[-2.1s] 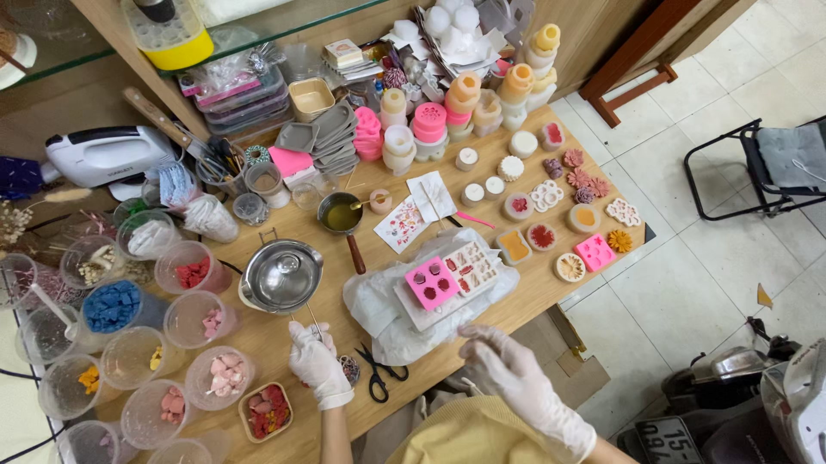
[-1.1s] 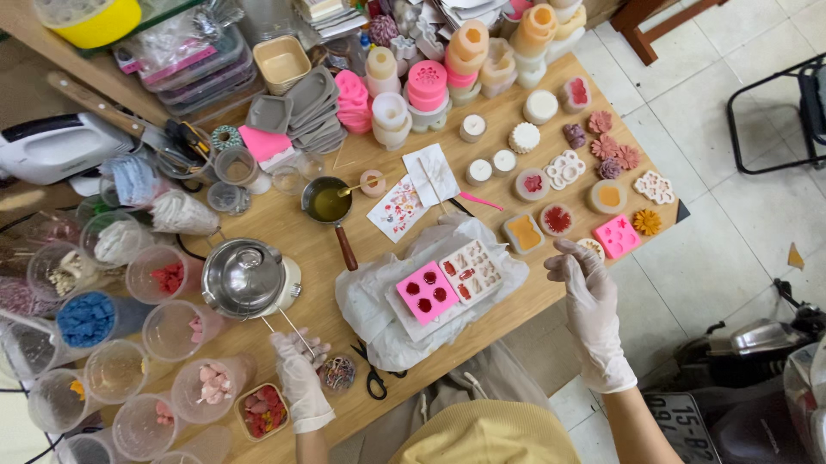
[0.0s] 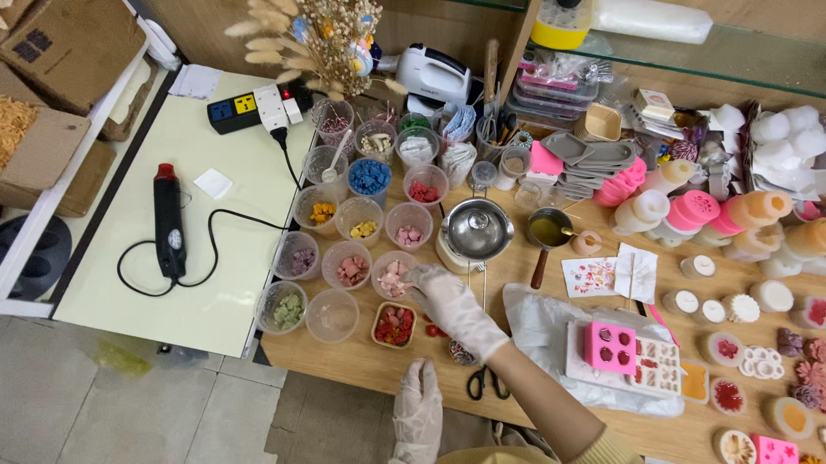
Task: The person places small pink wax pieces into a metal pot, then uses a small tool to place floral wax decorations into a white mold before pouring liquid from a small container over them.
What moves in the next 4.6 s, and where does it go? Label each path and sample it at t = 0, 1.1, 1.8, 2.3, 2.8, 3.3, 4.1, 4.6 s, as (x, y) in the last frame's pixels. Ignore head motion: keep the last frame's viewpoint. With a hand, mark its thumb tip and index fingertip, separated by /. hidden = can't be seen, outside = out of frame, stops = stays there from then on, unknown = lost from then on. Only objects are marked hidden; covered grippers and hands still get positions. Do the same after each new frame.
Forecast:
small pink wax piece: hidden hidden hidden hidden hidden hidden (452, 253) (483, 248)
left hand: (431, 370)/(429, 363) (469, 297)/(471, 300) (460, 316)/(452, 312) (451, 321)/(442, 313) (431, 324)/(429, 321) (422, 320)/(422, 319) (422, 321)/(424, 321) (428, 325)/(429, 325)
right hand: (410, 291)/(406, 278) (471, 242)/(475, 233) (462, 270)/(493, 243) (459, 261)/(484, 241) (507, 285)/(518, 269) (395, 292)/(401, 286) (455, 267)/(457, 250) (486, 257)/(483, 244)

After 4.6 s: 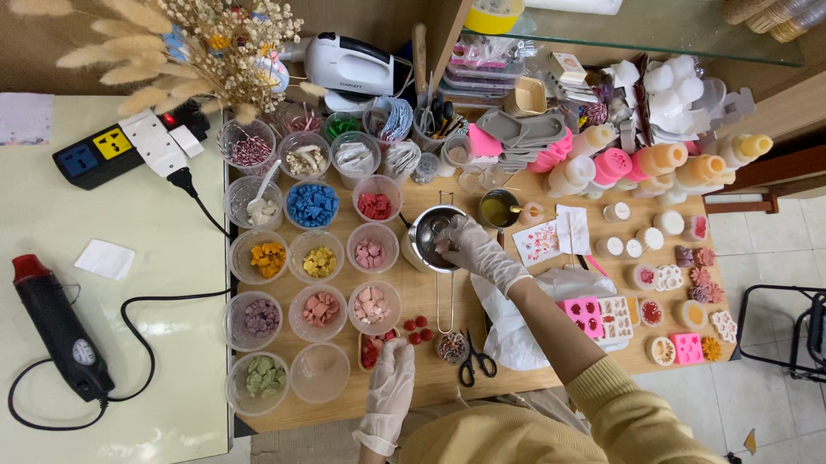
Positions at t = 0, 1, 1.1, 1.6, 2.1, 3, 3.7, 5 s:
small pink wax piece: hidden hidden hidden hidden hidden (381, 292) (432, 245) hidden
right hand: (446, 255)/(441, 242) (388, 302)/(384, 295) (373, 298)/(376, 295) (373, 307)/(376, 301) (365, 328)/(357, 303) (388, 298)/(378, 282) (429, 246)/(443, 239) (377, 307)/(367, 299)

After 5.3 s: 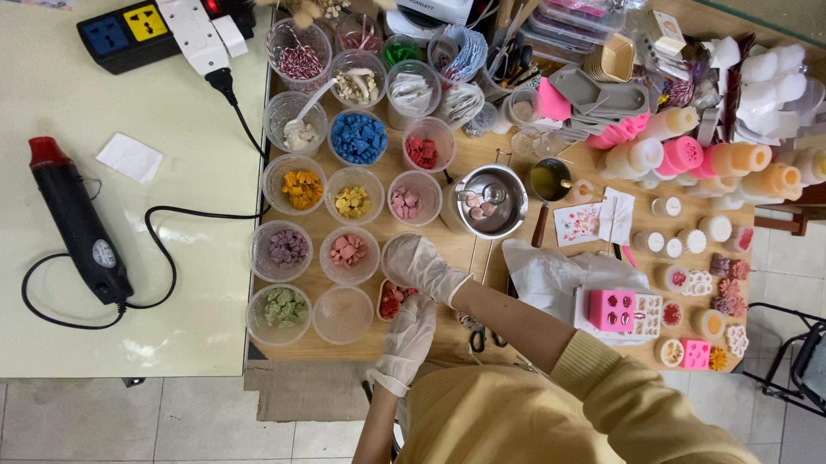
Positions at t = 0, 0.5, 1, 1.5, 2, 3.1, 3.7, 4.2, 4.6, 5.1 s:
clear plastic cup of pale pink wax pieces: (401, 259) (401, 259) (401, 259) (401, 259) (401, 259) (401, 259) (401, 259) (404, 260) (451, 285) (457, 259)
small pink wax piece: hidden hidden hidden hidden (471, 212) (484, 201) (477, 216) (478, 219) hidden hidden
left hand: (429, 303)/(426, 299) (420, 286)/(411, 284) (424, 287)/(421, 287) (417, 284)/(412, 280) (403, 280)/(399, 279) (402, 280)/(397, 277) (398, 274)/(395, 277) (399, 278)/(401, 279) (434, 304)/(437, 295) (391, 230)/(430, 202)
right hand: (401, 268)/(402, 264) (401, 272)/(407, 261) (411, 279)/(406, 278) (412, 254)/(414, 250) (473, 223)/(468, 211) (486, 203)/(486, 193) (480, 207)/(484, 204) (477, 209)/(478, 203) (461, 276)/(458, 240) (534, 284)/(557, 259)

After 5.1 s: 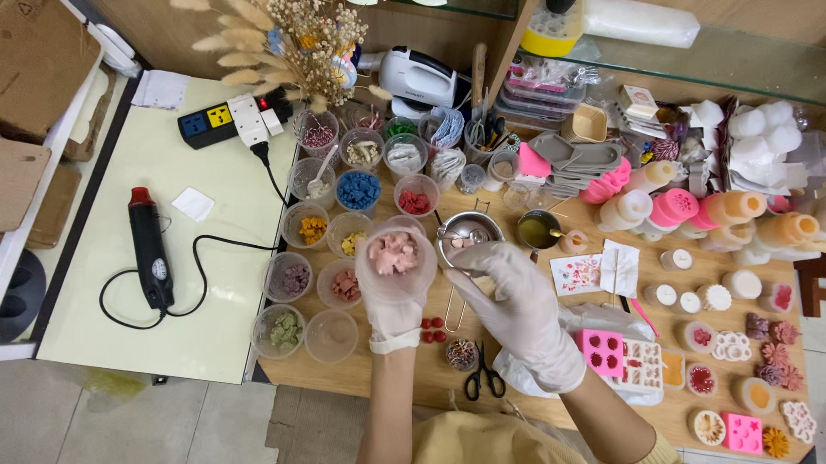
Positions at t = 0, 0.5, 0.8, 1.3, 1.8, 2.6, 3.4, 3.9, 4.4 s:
clear plastic cup of pale pink wax pieces: (395, 262) (433, 277) (411, 280) (403, 286) (438, 288) (415, 281) (410, 276) (452, 277) (458, 283)
small pink wax piece: hidden hidden (487, 222) (472, 243) hidden hidden hidden hidden hidden
left hand: (359, 248)/(393, 230) (384, 251)/(419, 238) (367, 259)/(395, 247) (358, 267)/(384, 253) (389, 263)/(416, 256) (374, 264)/(402, 253) (370, 262)/(395, 250) (406, 257)/(433, 249) (420, 258)/(454, 255)
right hand: (450, 279)/(465, 258) (435, 290)/(424, 267) (494, 230)/(491, 218) (476, 242)/(477, 239) (416, 297)/(420, 273) (487, 254)/(487, 240) (472, 211)/(474, 203) (447, 289)/(448, 275) (464, 298)/(466, 284)

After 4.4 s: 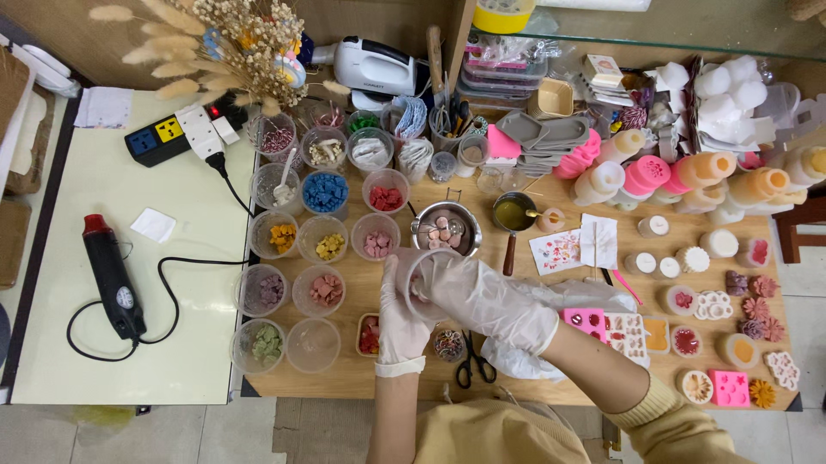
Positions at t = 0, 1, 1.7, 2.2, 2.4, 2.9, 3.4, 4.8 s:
clear plastic cup of pale pink wax pieces: (427, 284) (396, 272) (383, 249) (382, 246) (365, 257) (373, 263) (387, 256) (382, 202)
small pink wax piece: hidden (483, 224) (460, 232) (462, 234) (460, 233) (453, 240) hidden hidden
left hand: (388, 260)/(424, 252) (353, 257)/(400, 238) (337, 226)/(374, 211) (334, 231)/(367, 213) (321, 241)/(358, 222) (330, 249)/(363, 227) (331, 239)/(370, 204) (336, 185)/(371, 161)
right hand: (438, 297)/(438, 282) (486, 233)/(484, 220) (463, 238)/(466, 229) (464, 237)/(468, 230) (463, 236)/(467, 228) (458, 247)/(455, 240) (456, 224)/(448, 203) (472, 233)/(462, 213)

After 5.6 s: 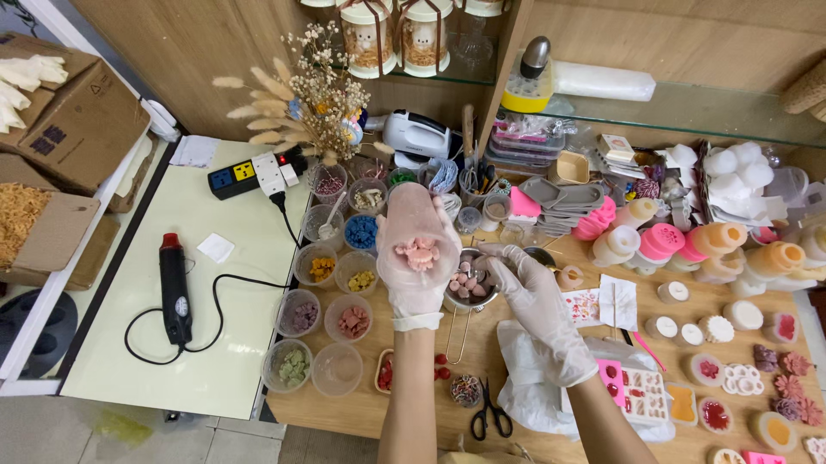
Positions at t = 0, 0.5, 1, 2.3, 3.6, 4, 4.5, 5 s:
clear plastic cup of pale pink wax pieces: (418, 253) (423, 262) (427, 318) (419, 321) (422, 313) (420, 325) (422, 330) (455, 337)
small pink wax piece: hidden hidden hidden (405, 312) (429, 297) (481, 274) (476, 289) (476, 289)
left hand: (380, 213)/(417, 202) (409, 263)/(428, 256) (396, 319)/(427, 321) (391, 297)/(423, 300) (399, 290)/(428, 289) (402, 312)/(418, 308) (402, 314)/(420, 310) (421, 308)/(454, 318)
right hand: (492, 263)/(482, 249) (493, 278)/(502, 236) (417, 367)/(426, 279) (408, 323)/(409, 307) (433, 302)/(431, 297) (484, 272)/(483, 267) (510, 269)/(511, 263) (454, 344)/(459, 335)

